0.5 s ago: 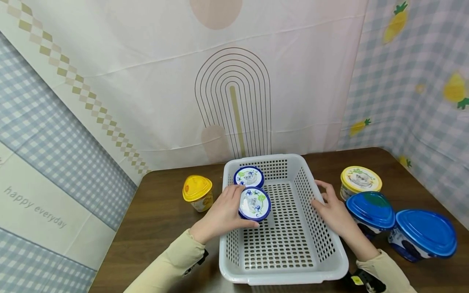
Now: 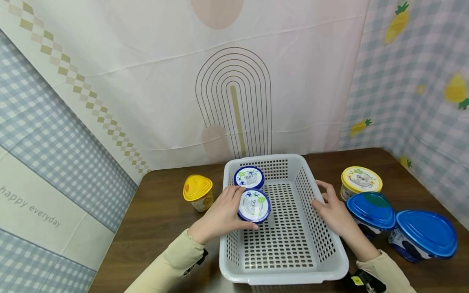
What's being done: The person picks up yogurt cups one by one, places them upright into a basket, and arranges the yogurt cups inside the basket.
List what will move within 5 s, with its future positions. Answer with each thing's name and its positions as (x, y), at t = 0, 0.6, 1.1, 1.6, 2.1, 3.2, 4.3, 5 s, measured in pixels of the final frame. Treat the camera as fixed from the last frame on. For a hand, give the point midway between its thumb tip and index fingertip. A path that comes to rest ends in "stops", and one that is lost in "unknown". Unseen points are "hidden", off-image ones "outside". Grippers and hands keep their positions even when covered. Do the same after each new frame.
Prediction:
left hand: (253, 206) (249, 204) (249, 207) (249, 206) (231, 187) (198, 183) stops

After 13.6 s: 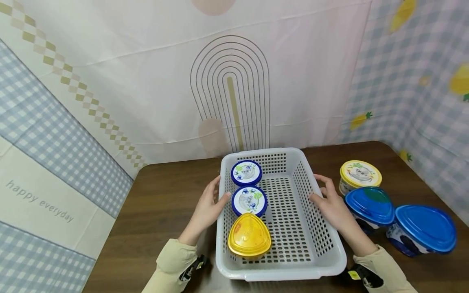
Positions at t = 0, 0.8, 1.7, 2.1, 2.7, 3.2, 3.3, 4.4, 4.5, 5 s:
right hand: (313, 183) (314, 182) (314, 182) (314, 182) (316, 191) (318, 199) (319, 200) (370, 176) (376, 173) (384, 172)

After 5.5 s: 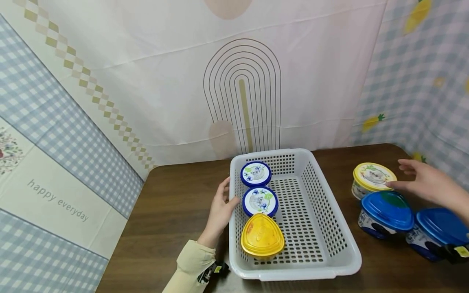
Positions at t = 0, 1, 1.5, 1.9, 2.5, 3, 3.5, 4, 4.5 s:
round yogurt cup with yellow-rimmed white lid: (373, 179) (373, 179) (371, 179) (371, 178) (371, 177) (372, 172) (376, 163) (369, 155) (344, 146)
right hand: (397, 172) (382, 171) (378, 174) unknown

